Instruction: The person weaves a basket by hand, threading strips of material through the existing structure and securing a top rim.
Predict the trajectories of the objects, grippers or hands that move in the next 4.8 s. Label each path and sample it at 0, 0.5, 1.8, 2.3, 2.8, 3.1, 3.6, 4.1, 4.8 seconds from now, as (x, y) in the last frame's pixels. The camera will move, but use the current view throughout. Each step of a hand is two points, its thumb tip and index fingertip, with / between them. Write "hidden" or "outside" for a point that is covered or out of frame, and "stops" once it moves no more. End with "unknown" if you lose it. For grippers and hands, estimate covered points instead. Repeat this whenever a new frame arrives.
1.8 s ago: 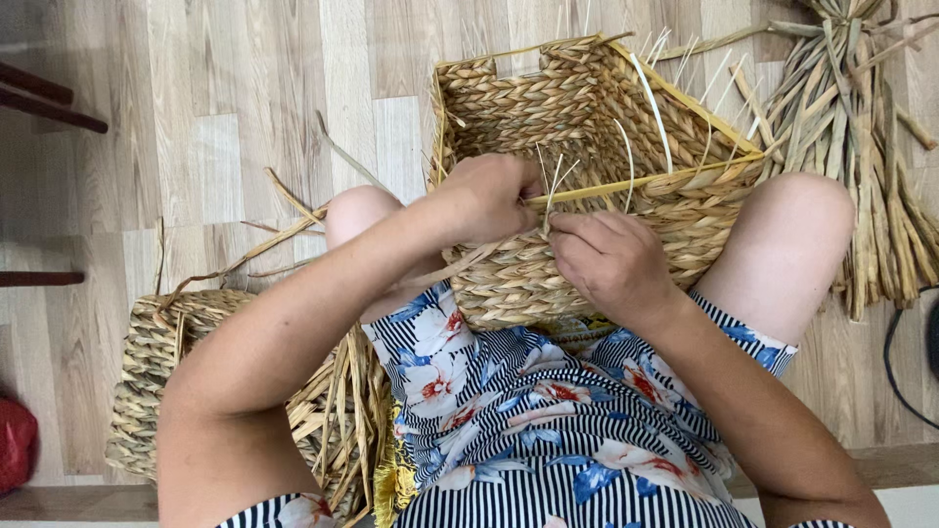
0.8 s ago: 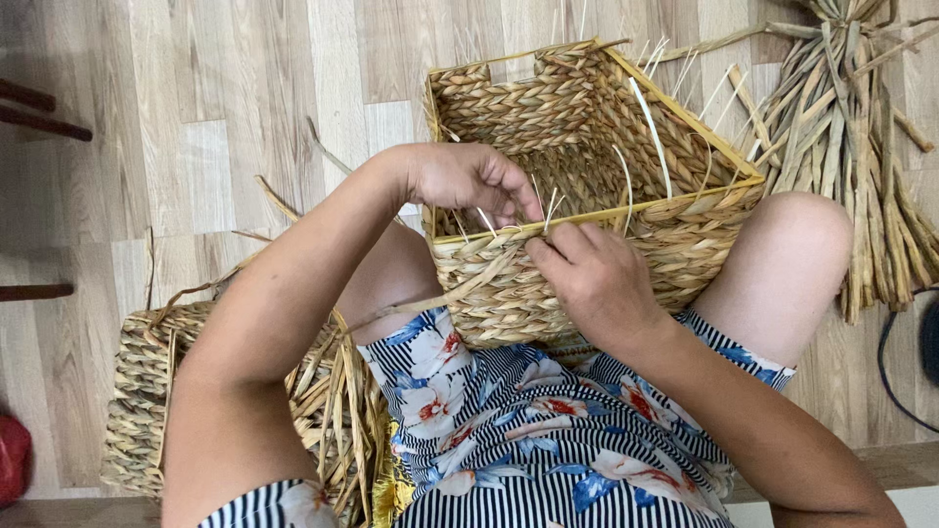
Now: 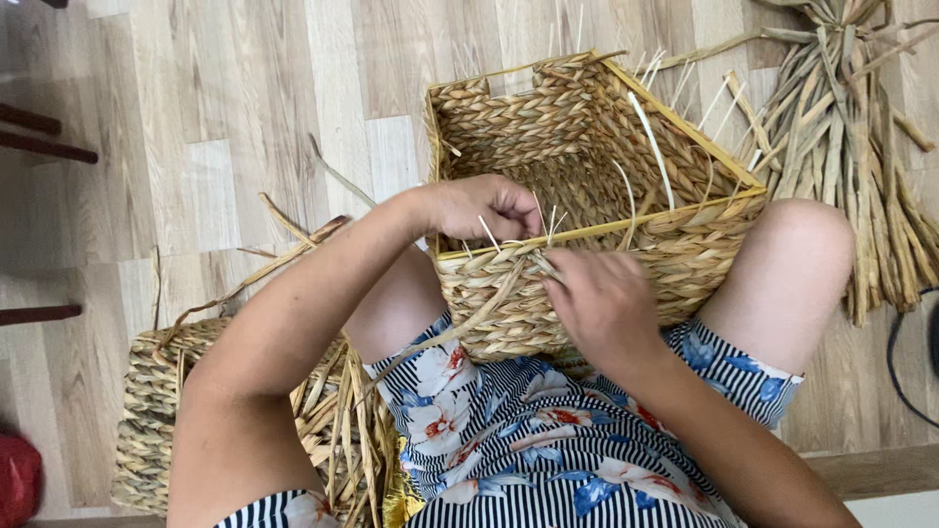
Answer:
woven basket with yellow rim frame: (580, 208) (580, 207) (574, 203) (570, 197) (565, 190) (562, 191) (556, 191) (560, 191) (566, 192)
dried weaving strip with dark tip: (462, 326) (462, 326) (462, 326) (462, 326) (484, 301) (674, 228) (678, 238) (682, 233) (666, 229)
short tan dried strip: (543, 264) (535, 264) (509, 209) (463, 171) hidden hidden hidden hidden hidden
left hand: (521, 239)/(531, 242) (526, 242)/(536, 241) (485, 194)/(486, 179) (397, 132)/(394, 116) (505, 189)/(520, 180) (491, 206)/(496, 208) (524, 206)/(547, 191) (510, 218)/(502, 179) (497, 196)/(493, 183)
right hand: (542, 280)/(548, 252) (550, 293)/(549, 259) (555, 402)/(540, 326) (540, 339)/(540, 316) (511, 268)/(514, 264) (579, 218)/(575, 214) (581, 212)/(578, 205) (581, 211)/(581, 202) (524, 266)/(531, 221)

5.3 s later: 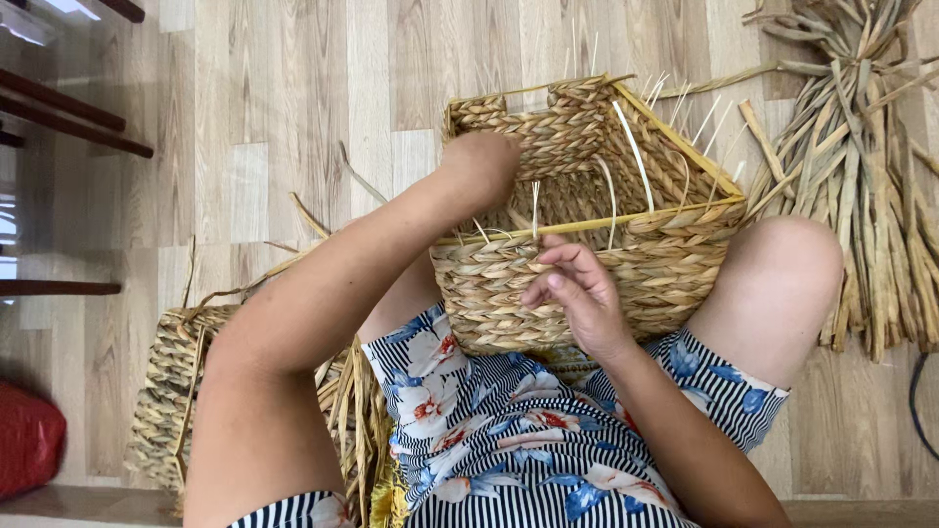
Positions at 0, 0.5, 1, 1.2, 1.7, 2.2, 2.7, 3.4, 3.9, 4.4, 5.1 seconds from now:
dried weaving strip with dark tip: (541, 199) (424, 159) (415, 182) (402, 199) (403, 194) (494, 168) (506, 232) (579, 207) (569, 166) (543, 231) (590, 207)
left hand: (502, 184)/(500, 177) (510, 227)/(509, 224) (532, 190)/(515, 220) (549, 192)/(524, 204) (534, 195)/(528, 151) (440, 203)/(445, 191) (517, 289)/(512, 278) (539, 227)/(541, 210) (549, 201)/(538, 200) (526, 213)/(532, 210) (557, 239)/(552, 228)
right hand: (551, 276)/(543, 261) (560, 265)/(555, 256) (517, 261)/(519, 253) (509, 266)/(518, 261) (498, 247)/(511, 237) (516, 237)/(526, 212) (545, 271)/(548, 246) (725, 164)/(721, 168) (659, 182)/(668, 171) (546, 246)/(559, 232) (602, 193)/(588, 164)

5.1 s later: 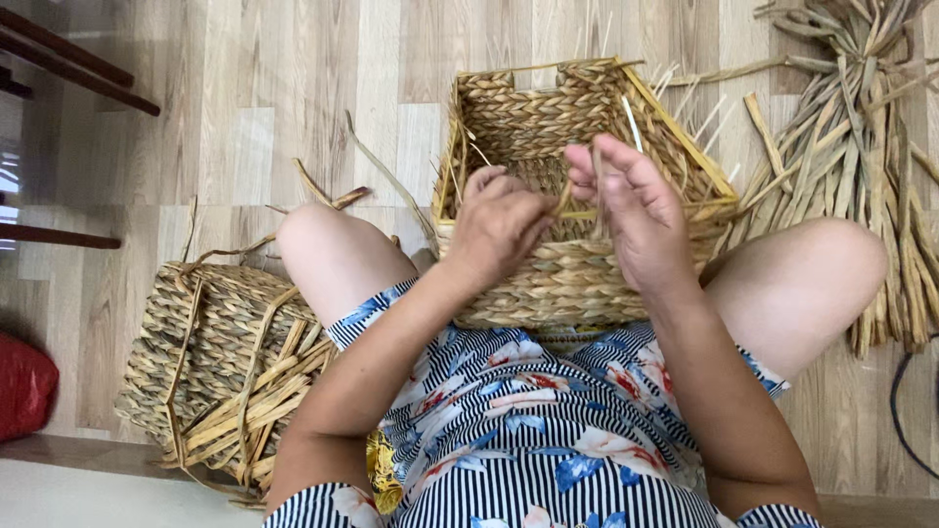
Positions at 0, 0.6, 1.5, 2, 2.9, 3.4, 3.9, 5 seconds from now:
dried weaving strip with dark tip: (597, 183) (562, 217) (565, 209) (574, 223) (572, 217) (589, 177) (571, 218) (581, 213)
left hand: (560, 217)/(554, 205) (540, 218)/(552, 198) (540, 212)/(545, 213) (565, 206)/(543, 217) (550, 218)/(549, 212) (560, 208)/(556, 202) (548, 213)/(557, 206) (584, 208)/(573, 205)
right hand: (611, 170)/(597, 139) (571, 223)/(578, 204) (576, 245)/(577, 228) (515, 327)/(504, 316) (583, 228)/(589, 230) (647, 193)/(652, 145) (579, 228)/(586, 211) (565, 279)/(580, 247)

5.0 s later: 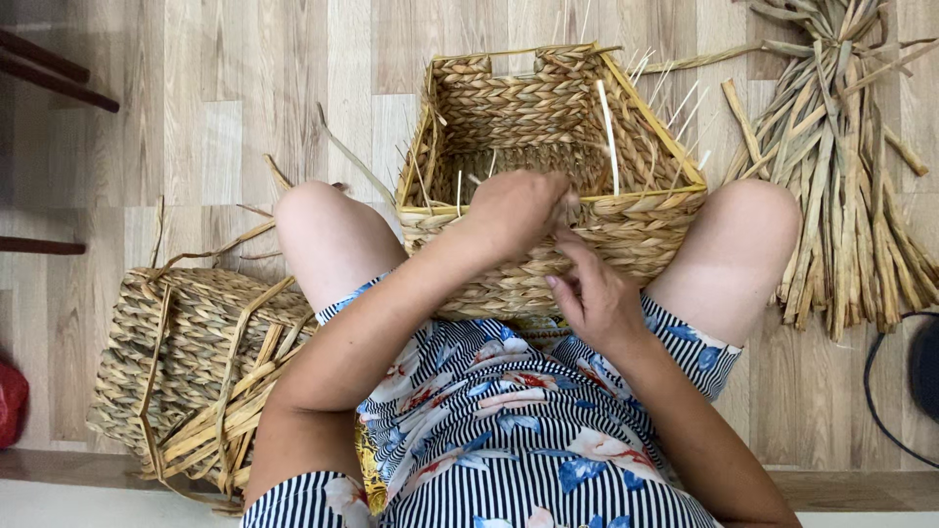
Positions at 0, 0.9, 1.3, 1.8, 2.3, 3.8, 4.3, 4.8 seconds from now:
woven basket with yellow rim frame: (546, 183) (544, 183) (544, 182) (547, 182) (549, 178) (542, 157) (542, 157) (523, 165)
dried weaving strip with dark tip: (566, 210) (576, 214) (608, 205) (574, 219) (591, 231) hidden (539, 215) (539, 215)
left hand: (569, 204)/(558, 202) (560, 212)/(552, 204) (564, 202)/(558, 196) (560, 210)/(567, 204) (563, 205)/(566, 199) (589, 253)/(599, 221) (177, 287)/(172, 283) (310, 333)/(305, 328)
right hand: (552, 276)/(566, 244) (590, 225)/(596, 212) (637, 200)/(642, 178) (577, 233)/(588, 232) (610, 264)/(610, 259) (627, 231)/(628, 238) (611, 270)/(627, 241) (587, 270)/(602, 250)

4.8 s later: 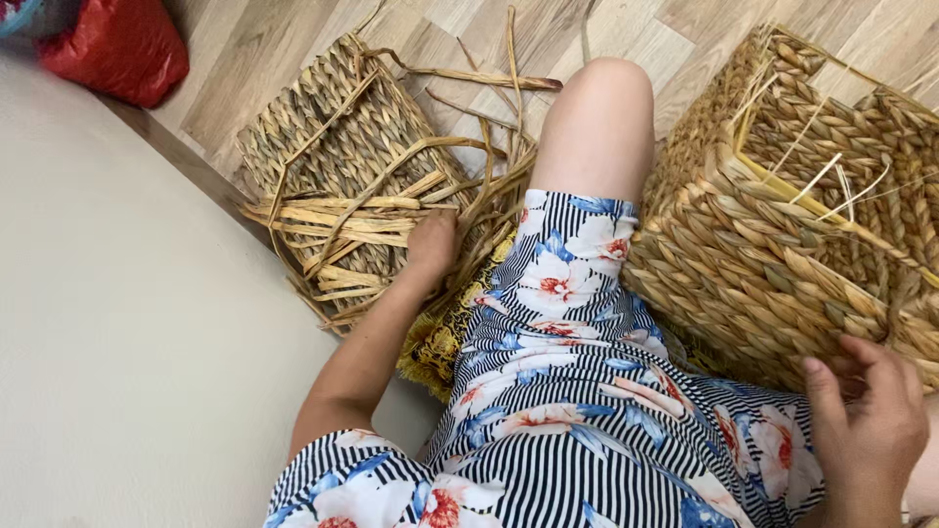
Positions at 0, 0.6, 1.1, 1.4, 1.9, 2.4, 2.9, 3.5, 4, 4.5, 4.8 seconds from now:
woven basket with yellow rim frame: (800, 220) (817, 225) (811, 220) (813, 216) (841, 173) (835, 168) (834, 207) outside stops
long golden dried strip: hidden hidden hidden hidden (530, 157) (518, 126) (381, 48) (678, 284) (790, 351) (791, 352) (814, 408)
left hand: (454, 225)/(451, 219) (416, 237)/(411, 242) (422, 178)/(423, 171) (518, 137)/(519, 138) (533, 167)/(535, 164) (526, 124)/(522, 144) (290, 24)/(305, 12) (680, 285)/(692, 282) (612, 199)/(610, 192) (615, 220)/(610, 224) (778, 372)/(770, 354)
right hand: (814, 363)/(849, 356) (787, 363)/(818, 353) (788, 353)/(822, 340) (795, 353)/(824, 341) (794, 334)/(808, 326) (783, 317)/(794, 308) (774, 336)/(785, 327) (765, 379)/(763, 363) outside outside (823, 422)/(831, 402)

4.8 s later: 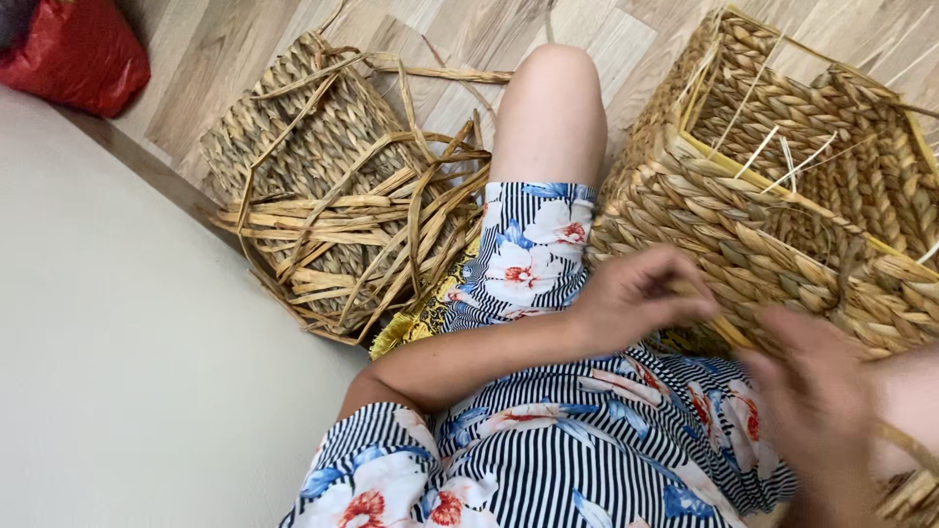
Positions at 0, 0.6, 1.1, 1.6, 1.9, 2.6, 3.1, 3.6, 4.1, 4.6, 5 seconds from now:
woven basket with yellow rim frame: (770, 183) (770, 183) (770, 183) (770, 183) (770, 183) (851, 196) (916, 204) (915, 206) outside (882, 213) (899, 217)
dried weaving strip with dark tip: (848, 264) (848, 264) (848, 264) (848, 264) (848, 264) (848, 264) (848, 264) (857, 282) (889, 243) (858, 263) (837, 276)
long golden dried strip: (734, 334) (712, 324) (766, 388) (614, 233) (615, 249) outside outside outside outside outside outside
left hand: (697, 303)/(690, 289) (691, 302)/(686, 299) (695, 353)/(711, 289) (366, 183)/(369, 188) (339, 202)/(341, 208) (803, 215)/(812, 212) (797, 249)/(812, 244) (803, 247)/(804, 246) (806, 257)/(807, 240) (791, 242)/(792, 244) (783, 248)/(800, 244)
right hand: (746, 350)/(751, 331) (721, 342)/(727, 339) (697, 310)/(703, 306) (801, 274)/(788, 278) (812, 283)/(779, 286) outside (820, 266)/(842, 265) (798, 287)/(842, 291) (871, 230)/(879, 232) (862, 289)/(879, 289) (794, 295)/(804, 300)

